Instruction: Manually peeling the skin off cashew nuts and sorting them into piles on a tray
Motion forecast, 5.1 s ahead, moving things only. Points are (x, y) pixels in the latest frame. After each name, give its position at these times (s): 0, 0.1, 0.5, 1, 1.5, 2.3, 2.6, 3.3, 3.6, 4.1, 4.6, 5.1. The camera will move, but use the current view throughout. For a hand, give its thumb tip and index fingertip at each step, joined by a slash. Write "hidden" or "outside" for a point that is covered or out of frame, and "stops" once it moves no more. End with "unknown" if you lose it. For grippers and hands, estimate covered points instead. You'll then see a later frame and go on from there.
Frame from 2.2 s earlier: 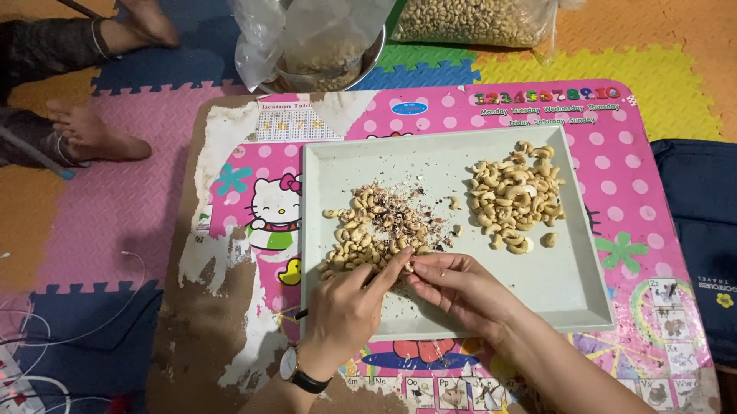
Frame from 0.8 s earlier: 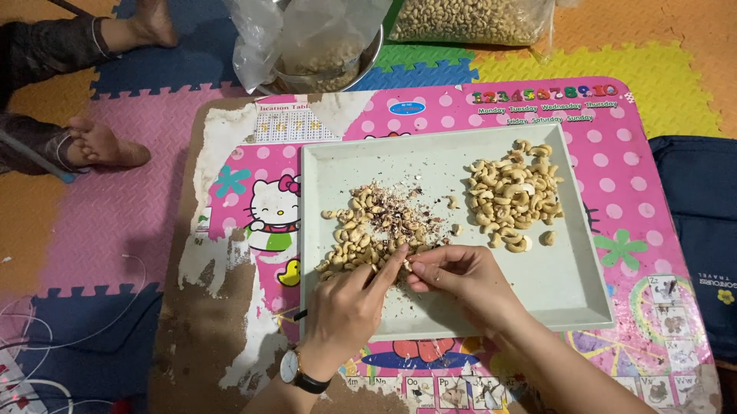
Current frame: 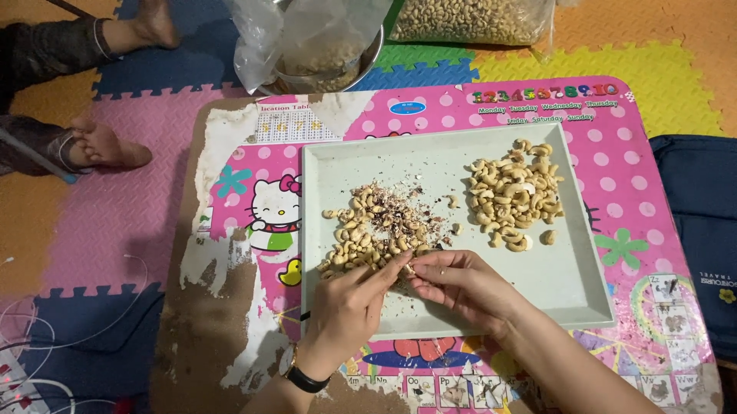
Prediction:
small black-handled peeling knife: (370, 279) (370, 279) (371, 293) (371, 281) (367, 291) (357, 285) (360, 287) (368, 299) (367, 294) (364, 285) (370, 298) (367, 285)
cashew nut: (409, 269) (409, 269) (409, 269) (408, 270) (426, 277) hidden hidden hidden hidden hidden hidden hidden
cashew nut: hidden hidden hidden hidden hidden hidden (398, 263) (408, 271) (407, 273) (408, 275) (405, 270) (403, 271)
left hand: (384, 279)/(408, 252) (381, 279)/(409, 253) (386, 284)/(407, 251) (380, 280)/(404, 250) (385, 280)/(391, 263) (378, 272)/(379, 248) (379, 277)/(381, 252) (388, 289)/(400, 251) stops
right hand: (423, 272)/(411, 268) (421, 272)/(411, 269) (423, 272)/(412, 267) (423, 273)/(413, 267) (431, 275)/(424, 274) (392, 283)/(391, 260) (402, 272)/(398, 260) (418, 280)/(408, 259) (417, 281)/(406, 263) (417, 277)/(407, 264) (415, 279)/(406, 261) (410, 281)/(404, 268)

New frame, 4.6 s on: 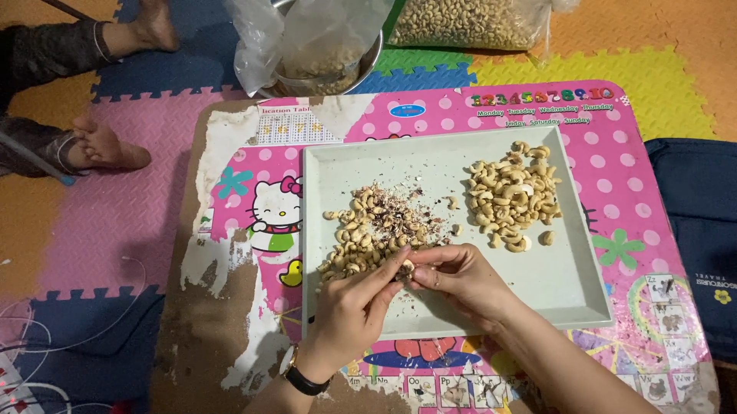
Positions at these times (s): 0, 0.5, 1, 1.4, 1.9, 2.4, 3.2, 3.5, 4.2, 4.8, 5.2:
left hand: (393, 284)/(407, 247) (385, 276)/(406, 246) (390, 281)/(405, 243) (379, 278)/(406, 245) (391, 279)/(396, 237) (395, 283)/(406, 243) (395, 284)/(412, 243) (391, 276)/(413, 246) (393, 280)/(407, 240) (386, 271)/(407, 241) (394, 283)/(412, 240)

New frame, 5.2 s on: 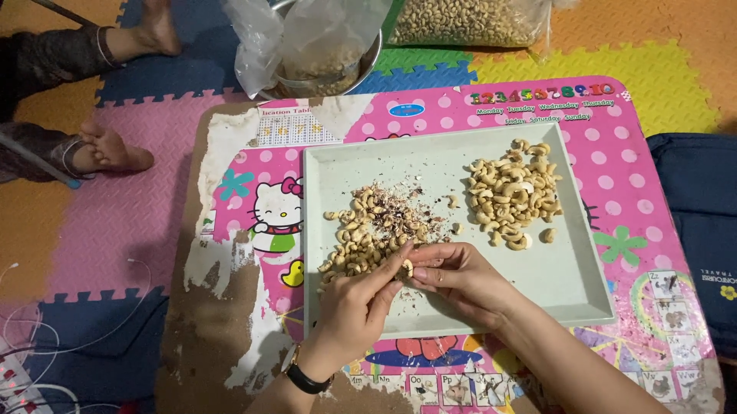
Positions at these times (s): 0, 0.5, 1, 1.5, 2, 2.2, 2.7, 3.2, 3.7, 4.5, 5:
left hand: (393, 283)/(410, 240) (384, 276)/(408, 241) (397, 288)/(413, 245) (398, 285)/(413, 244) (396, 280)/(412, 243) (392, 278)/(408, 242) (379, 272)/(408, 242) (397, 281)/(398, 229) (395, 281)/(397, 230) (394, 277)/(411, 241) (390, 278)/(406, 247)
right hand: (420, 276)/(411, 258) (420, 275)/(415, 264) (420, 277)/(415, 266) (422, 277)/(418, 267) (423, 272)/(417, 259) (423, 271)/(415, 255) (423, 273)/(410, 256) (420, 272)/(411, 257) (421, 269)/(410, 254) (425, 267)/(412, 254) (428, 263)/(414, 251)

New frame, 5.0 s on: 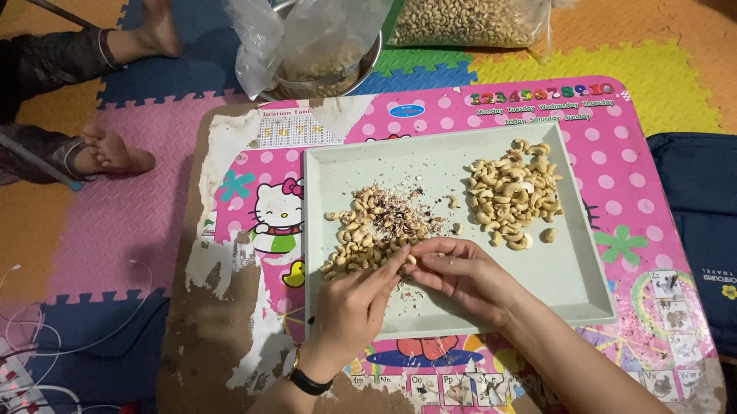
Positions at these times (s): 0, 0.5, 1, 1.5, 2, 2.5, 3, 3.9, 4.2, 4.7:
small black-handled peeling knife: (375, 285) (375, 295) (329, 269) (347, 276) (362, 274) (372, 297) (371, 292) (367, 299) stops
cashew nut: hidden hidden hidden hidden (405, 252) (408, 258) (406, 271) (402, 268) (408, 263) (406, 270)
left hand: (390, 277)/(405, 246) (395, 285)/(406, 249) (349, 256)/(348, 213) (360, 264)/(357, 230) (370, 275)/(371, 241) (385, 287)/(394, 250) (380, 281)/(398, 246) (384, 289)/(398, 252) stops
right hand: (428, 262)/(414, 251) (420, 280)/(412, 251) (486, 223)/(480, 209) (412, 263)/(391, 241) (417, 255)/(407, 246) (420, 262)/(402, 248) (415, 276)/(403, 265) (420, 270)/(411, 258) (417, 275)/(407, 255) (418, 274)/(409, 262)

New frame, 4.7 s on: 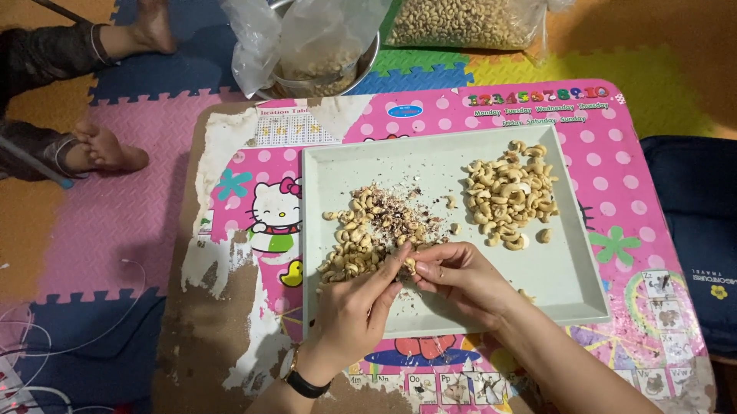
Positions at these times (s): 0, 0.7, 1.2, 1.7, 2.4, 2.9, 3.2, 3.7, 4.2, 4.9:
small black-handled peeling knife: (378, 293) (379, 289) (377, 285) (378, 295) (372, 280) (373, 280) (376, 294) (380, 289) (373, 278) (361, 277)
left hand: (393, 283)/(406, 243) (393, 279)/(408, 241) (386, 277)/(407, 245) (395, 285)/(413, 247) (389, 277)/(407, 240) (387, 269)/(400, 243) (392, 282)/(414, 253) (390, 286)/(410, 245) (387, 273)/(407, 246) (378, 263)/(378, 229)
right hand: (422, 270)/(412, 258) (423, 266)/(414, 258) (423, 266)/(408, 255) (421, 270)/(411, 265) (421, 270)/(410, 262) (419, 269)/(409, 262) (425, 269)/(414, 254) (423, 275)/(409, 246) (420, 276)/(409, 249) (487, 223)/(485, 201)

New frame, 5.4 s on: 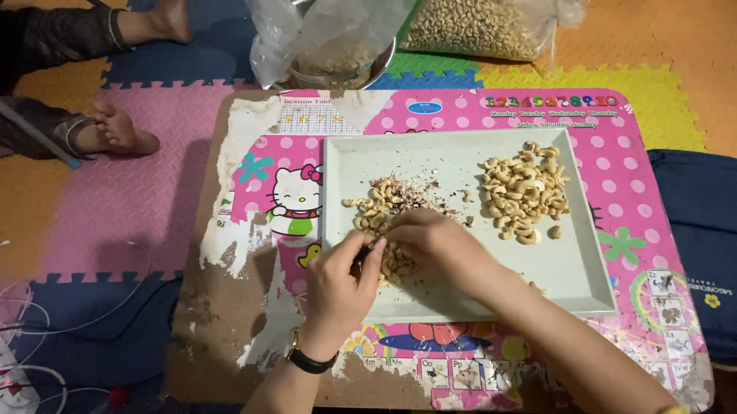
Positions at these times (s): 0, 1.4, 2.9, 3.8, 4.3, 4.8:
small black-handled peeling knife: (360, 255) (376, 260) (399, 282) (403, 279) (397, 273) (405, 279)
left hand: (381, 243)/(376, 248) (390, 258)/(389, 240) (410, 277)/(431, 241) (408, 278)/(433, 246) (407, 274)/(433, 248) (414, 277)/(435, 247)
right hand: (404, 251)/(387, 239) (410, 278)/(401, 265) (439, 267)/(429, 254) stops

